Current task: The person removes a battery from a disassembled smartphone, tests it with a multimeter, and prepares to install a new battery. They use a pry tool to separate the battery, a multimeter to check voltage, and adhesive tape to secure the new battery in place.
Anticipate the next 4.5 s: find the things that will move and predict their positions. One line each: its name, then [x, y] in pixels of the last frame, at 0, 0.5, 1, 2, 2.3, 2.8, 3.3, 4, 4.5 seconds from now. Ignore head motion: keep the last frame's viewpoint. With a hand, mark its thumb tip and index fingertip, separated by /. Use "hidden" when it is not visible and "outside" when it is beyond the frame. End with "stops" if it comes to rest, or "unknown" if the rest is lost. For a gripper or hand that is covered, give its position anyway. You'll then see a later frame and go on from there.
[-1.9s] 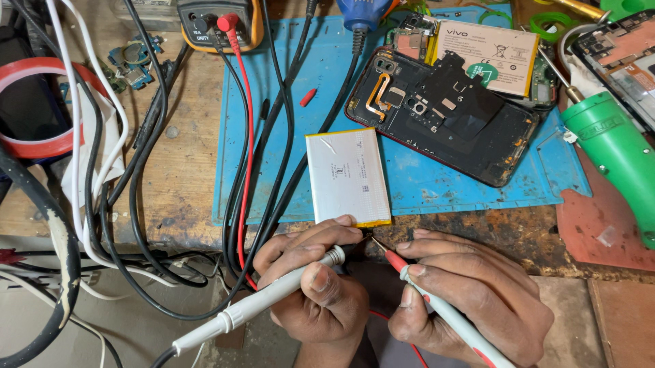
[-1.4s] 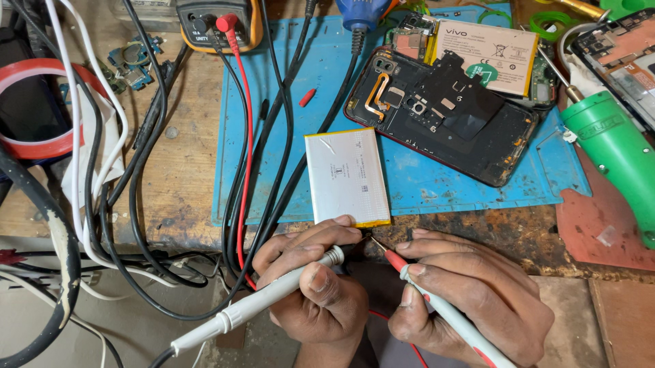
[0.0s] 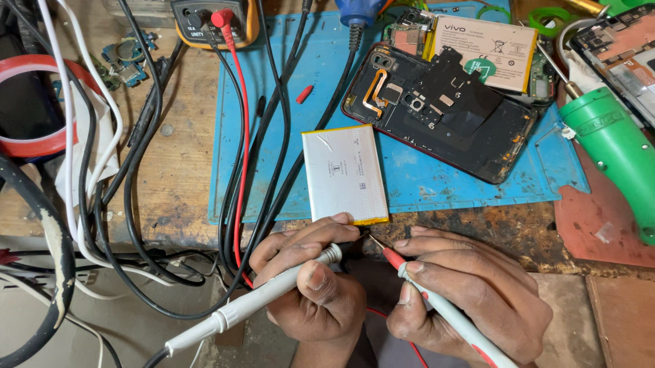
silver phone battery with yellow edges: [345, 175] [345, 175] [345, 175] [345, 175] [345, 175] [345, 175] [345, 175] [332, 194] [325, 193]
gray multimeter probe with red tip: [444, 308] [444, 309] [456, 305] [346, 293] outside [120, 40] [129, 67] stops
gray multimeter probe with black tip: [267, 291] [266, 292] [259, 298] [258, 345] outside [125, 121] [94, 159] stops
left hand: [319, 266]/[309, 244] [317, 267]/[309, 247] [302, 285]/[299, 257] [286, 360]/[264, 343] outside [86, 133]/[101, 57] [252, 192]/[234, 135] [342, 267]/[306, 160] [336, 256]/[294, 158]
right hand: [406, 272]/[422, 258] [404, 273]/[420, 258] [426, 273]/[443, 260] [343, 316]/[390, 266] [392, 260]/[432, 220] [399, 245]/[418, 209] [548, 197]/[573, 161] unknown

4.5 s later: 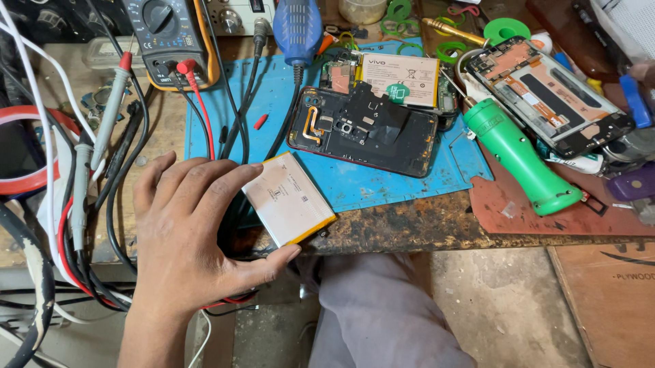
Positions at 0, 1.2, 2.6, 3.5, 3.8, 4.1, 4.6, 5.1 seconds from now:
silver phone battery with yellow edges: [287, 199] [291, 236] [295, 234] [294, 232] [290, 232] [292, 231] [291, 229] [296, 231]
small brush with blue and metal handle: hidden [559, 94] [429, 184] [394, 207] [382, 205] [382, 209] [380, 210] [420, 189]
left hand: [293, 245]/[253, 167] [334, 276]/[264, 204] [343, 266]/[315, 215] [346, 262]/[330, 218] [345, 266]/[329, 214] [345, 266]/[332, 215] [344, 266]/[333, 213] [352, 264]/[334, 217]
right hand: [603, 72]/[611, 72] [525, 190]/[538, 154] [380, 210]/[391, 186] [358, 241]/[362, 218] [354, 234]/[362, 213] [353, 235]/[363, 212] [356, 237]/[372, 221] [379, 217]/[380, 201]

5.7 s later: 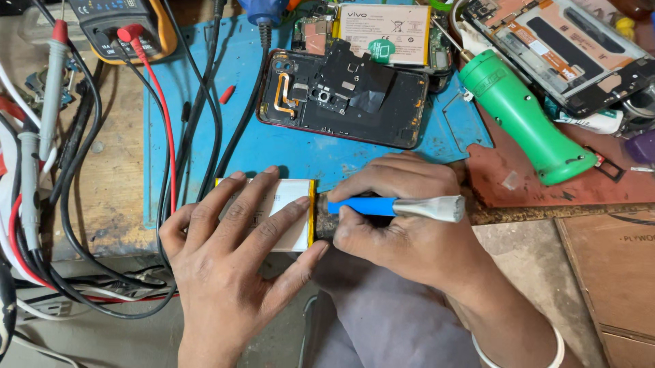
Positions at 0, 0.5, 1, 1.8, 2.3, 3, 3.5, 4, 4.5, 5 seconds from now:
small brush with blue and metal handle: [391, 206] [395, 188] [390, 200] [381, 208] [393, 194] [387, 205] [393, 192] [381, 202] [389, 193] [384, 201]
right hand: [346, 218]/[346, 200] [335, 211]/[339, 203] [342, 211]/[343, 203] [339, 207]/[336, 197] [340, 211]/[336, 208] [343, 207]/[343, 205] [340, 208]/[336, 205] stops

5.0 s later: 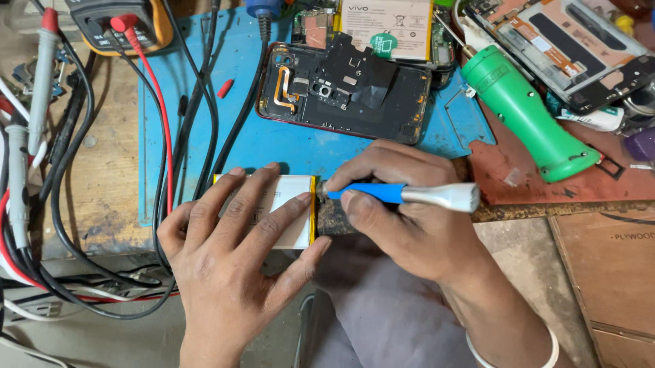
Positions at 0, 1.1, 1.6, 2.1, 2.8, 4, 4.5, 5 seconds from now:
silver phone battery with yellow edges: [266, 212] [269, 206] [285, 174] [313, 173] [314, 185] [329, 182] stops
small brush with blue and metal handle: [398, 193] [469, 173] [441, 174] [432, 156] [423, 164] [450, 156] [445, 157] [455, 158]
left hand: [324, 237]/[301, 193] [318, 260]/[304, 194] [322, 179]/[245, 110] [278, 144]/[264, 120] [247, 138]/[258, 157] [246, 164]/[255, 151] [242, 156]/[256, 153] [234, 150]/[253, 150]
right hand: [348, 200]/[347, 197] [398, 169]/[385, 187] [362, 184]/[419, 160] [360, 171]/[407, 161] [366, 181]/[404, 166] [380, 176]/[424, 148] [375, 181]/[420, 150] [382, 178]/[432, 150]

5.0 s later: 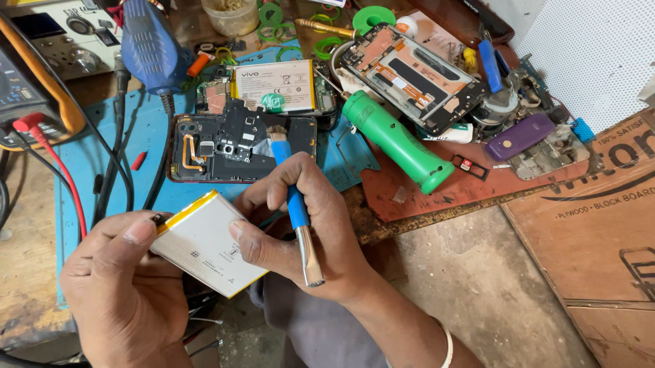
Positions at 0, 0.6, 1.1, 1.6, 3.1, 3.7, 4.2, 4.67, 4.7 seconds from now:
left hand: [128, 232]/[150, 229] [122, 225]/[149, 220] [136, 224]/[156, 223] [170, 240]/[167, 220] [160, 245]/[162, 225] [137, 230]/[157, 228] [125, 246]/[162, 209] [136, 248]/[163, 210] [136, 248]/[161, 209]

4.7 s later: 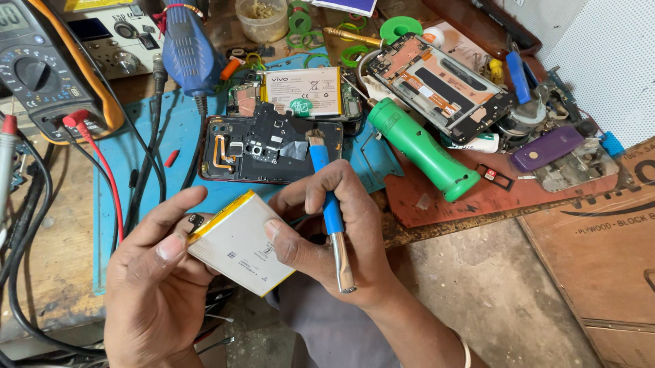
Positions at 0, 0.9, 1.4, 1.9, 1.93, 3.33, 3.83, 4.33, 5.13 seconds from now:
silver phone battery with yellow edges: [247, 243] [204, 263] [203, 265] [200, 266] [201, 266] [202, 267] [208, 266] [229, 257] [309, 220]
small brush with blue and metal handle: [332, 211] [348, 228] [342, 223] [321, 231] [318, 231] [313, 224] hidden hidden hidden
left hand: [170, 237]/[193, 202] [229, 234]/[254, 197] [228, 235]/[250, 200] [224, 236]/[248, 202] [225, 236]/[249, 203] [225, 241]/[249, 209] [235, 234]/[253, 205] [234, 222]/[244, 186] [275, 209]/[279, 186]
right hand: [273, 231]/[315, 206] [296, 224]/[297, 199] [281, 240]/[283, 230] [272, 242]/[272, 231] [273, 245]/[274, 234] [290, 247]/[292, 249] unknown

